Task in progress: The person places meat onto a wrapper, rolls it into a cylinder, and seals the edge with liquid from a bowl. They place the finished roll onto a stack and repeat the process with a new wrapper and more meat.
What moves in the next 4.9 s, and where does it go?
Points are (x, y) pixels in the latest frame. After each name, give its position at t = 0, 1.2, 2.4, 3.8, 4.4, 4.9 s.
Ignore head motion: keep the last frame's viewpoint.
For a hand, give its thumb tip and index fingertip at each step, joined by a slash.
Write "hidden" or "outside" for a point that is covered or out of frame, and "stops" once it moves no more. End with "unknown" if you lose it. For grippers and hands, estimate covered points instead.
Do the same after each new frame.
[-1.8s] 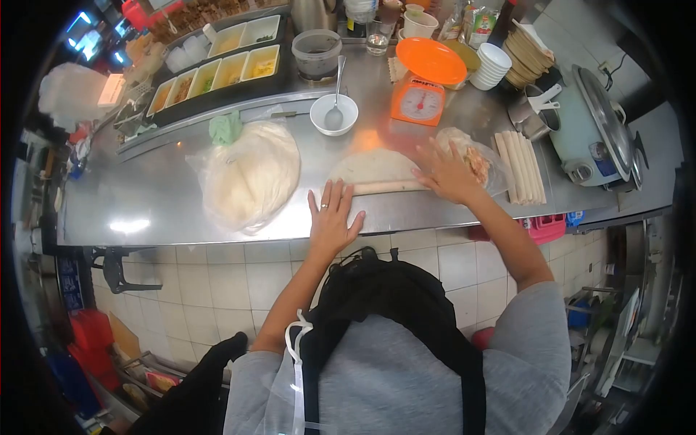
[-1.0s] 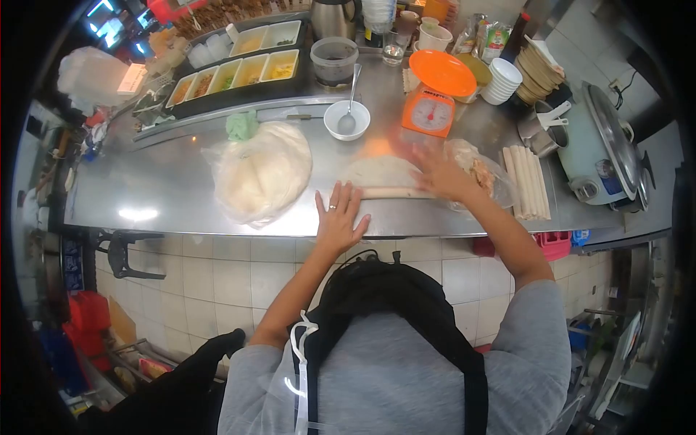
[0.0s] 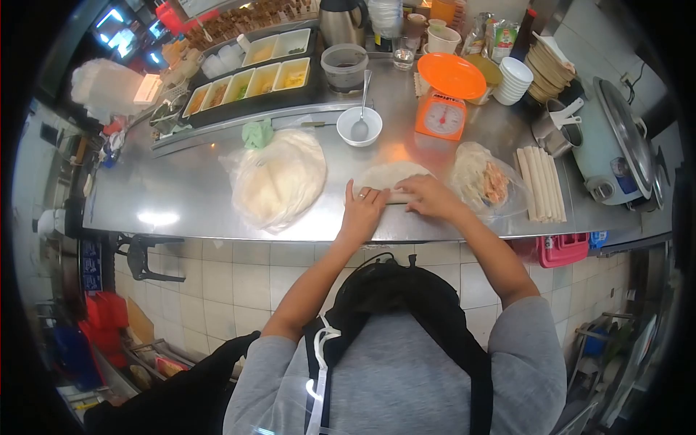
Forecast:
spring roll wrapper with filling: (396, 194) (398, 171) (378, 183) (327, 211) (313, 208) (317, 215)
left hand: (382, 207)/(385, 195) (382, 173)/(387, 164) (369, 212)/(382, 195) (354, 209)/(351, 211) (335, 194)/(332, 201) (339, 203)/(339, 206)
right hand: (409, 204)/(398, 185) (415, 176)/(393, 152) (406, 169)/(384, 119) (336, 182)/(333, 168) (341, 129)/(341, 129) (327, 179)/(327, 177)

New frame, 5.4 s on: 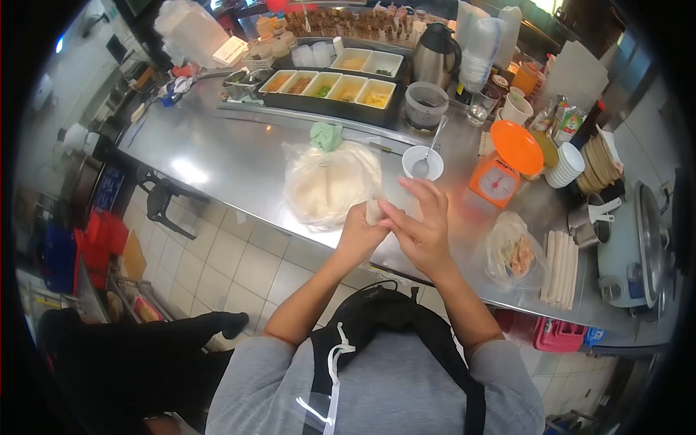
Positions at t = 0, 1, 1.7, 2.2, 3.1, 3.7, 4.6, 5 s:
spring roll wrapper with filling: (372, 216) (387, 224) (383, 251) (397, 219) (405, 231) (425, 225) (389, 205) (382, 195)
left hand: (398, 215)/(395, 217) (413, 227)/(401, 223) (392, 283)/(391, 265) (424, 230)/(411, 226) (432, 246)/(423, 239) (379, 282)/(373, 239) (413, 209)/(406, 208) (407, 195)/(391, 203)
right hand: (386, 222)/(387, 210) (402, 235)/(399, 217) (404, 244)/(398, 227) (414, 229)/(416, 210) (437, 217)/(439, 206) (409, 204)/(413, 179) (422, 164)/(422, 162) (415, 161)/(417, 159)

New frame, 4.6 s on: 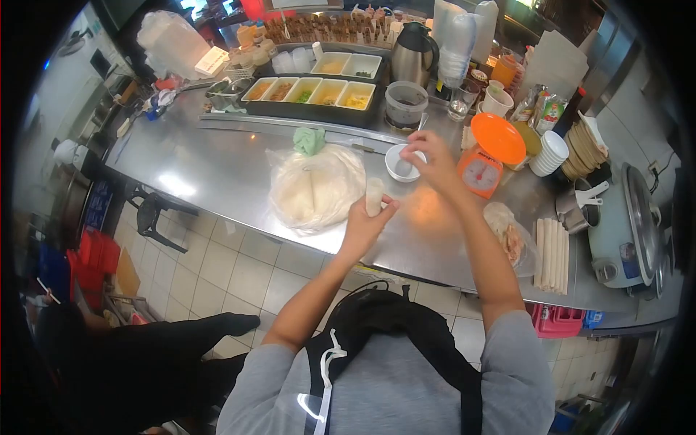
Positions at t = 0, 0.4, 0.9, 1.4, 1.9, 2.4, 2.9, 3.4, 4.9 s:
spring roll wrapper with filling: (373, 203) (366, 194) (370, 196) (375, 193) (387, 192) (388, 195) (397, 193) (392, 196) (408, 204)
left hand: (397, 205)/(390, 205) (391, 192)/(376, 201) (389, 189)/(379, 194) (393, 188)/(384, 193) (400, 190)/(388, 191) (408, 196)/(401, 199) (413, 200)/(407, 196) (411, 190)/(411, 195) (429, 216)/(425, 211)
right hand: (403, 161)/(404, 159) (397, 159)/(399, 157) (397, 163)/(399, 162) (401, 149)/(400, 149) (397, 169)/(404, 174) (399, 172)/(403, 177) (411, 179)/(412, 171) (393, 190)/(397, 182) (421, 204)/(415, 195)

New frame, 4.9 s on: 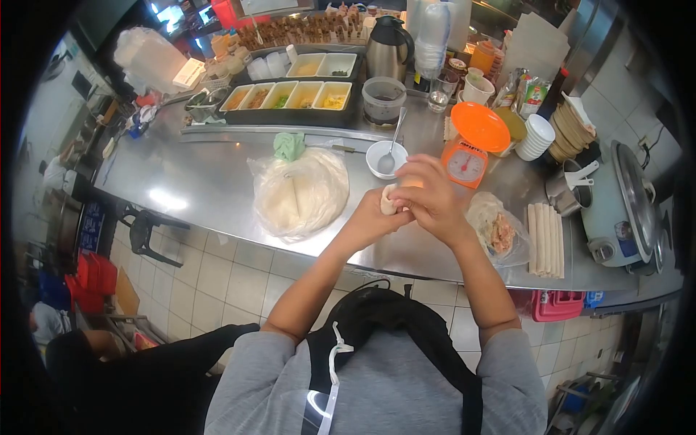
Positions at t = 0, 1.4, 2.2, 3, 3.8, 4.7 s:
spring roll wrapper with filling: (388, 203) (391, 209) (399, 233) (566, 230) (553, 241) hidden
left hand: (411, 214)/(407, 209) (414, 226)/(406, 212) (442, 240)/(438, 221) (419, 235)/(420, 221) (332, 237)/(330, 225) (284, 200)/(279, 197)
right hand: (402, 203)/(394, 194) (408, 219)/(402, 207) (430, 219)/(429, 198) (573, 248)/(574, 238) (563, 237)/(570, 230) (197, 344)/(117, 258)

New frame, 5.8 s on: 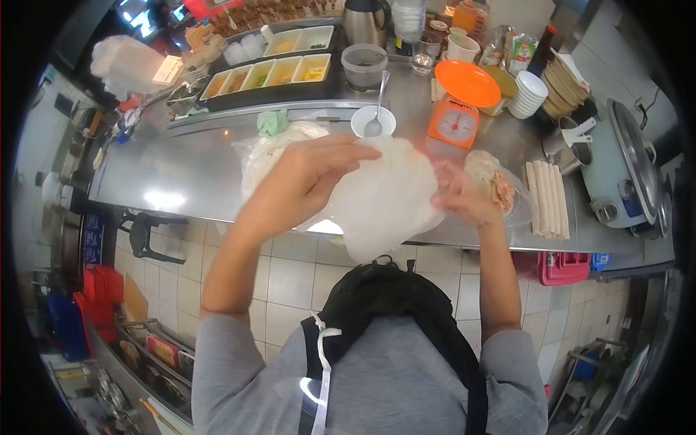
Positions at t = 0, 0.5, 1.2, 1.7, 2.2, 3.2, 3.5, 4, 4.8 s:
round white wrapper: (386, 196) (407, 197) (405, 194) (390, 199) (404, 196) (410, 188) stops
clear plastic bag of meat: (497, 187) (497, 187) (497, 187) (497, 187) (497, 187) (492, 199) (490, 202) (497, 202) (500, 189)
left hand: (350, 173)/(374, 161) (362, 197)/(363, 175) (358, 205)/(362, 194) (399, 215)/(385, 192) (417, 207)/(416, 178) (480, 176)/(479, 176) (483, 191)/(479, 187) (492, 178)/(502, 185) (482, 157)/(492, 164)
right hand: (431, 206)/(419, 176) (433, 217)/(428, 204) (432, 204)/(429, 189) (427, 218)/(421, 207) (427, 226)/(427, 212) (491, 195)/(496, 190) (489, 203)/(497, 200) (504, 196)/(505, 189) (512, 198)/(516, 187)

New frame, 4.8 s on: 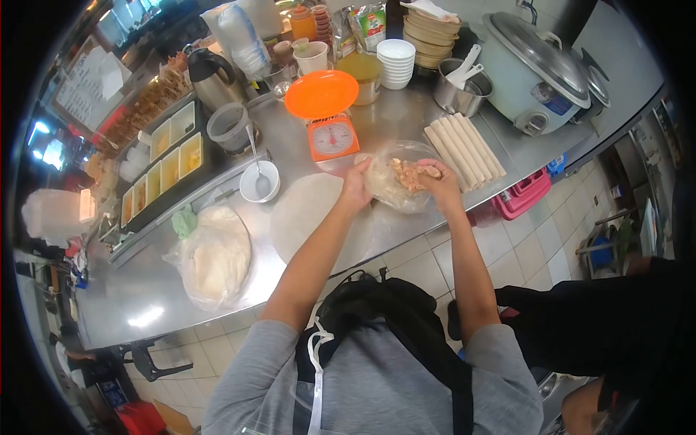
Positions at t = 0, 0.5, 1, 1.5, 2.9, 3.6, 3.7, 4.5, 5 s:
clear plastic bag of meat: (400, 177) (397, 188) (399, 195) (391, 205) (391, 191) stops
portion of raw meat: (431, 172) (414, 184) (425, 167) (310, 90) (317, 95) stops
left hand: (369, 156)/(384, 155) (373, 169)/(377, 164) (377, 166)/(381, 163) (380, 193)/(401, 196) (266, 270)/(266, 267) stops
right hand: (417, 178)/(418, 164) (409, 196)/(411, 176) (418, 178)/(412, 164) (310, 97)/(312, 80) (390, 172)/(389, 169) (328, 80)/(325, 75) (318, 82)/(315, 77) (336, 64)/(337, 65) (367, 136)/(363, 135)

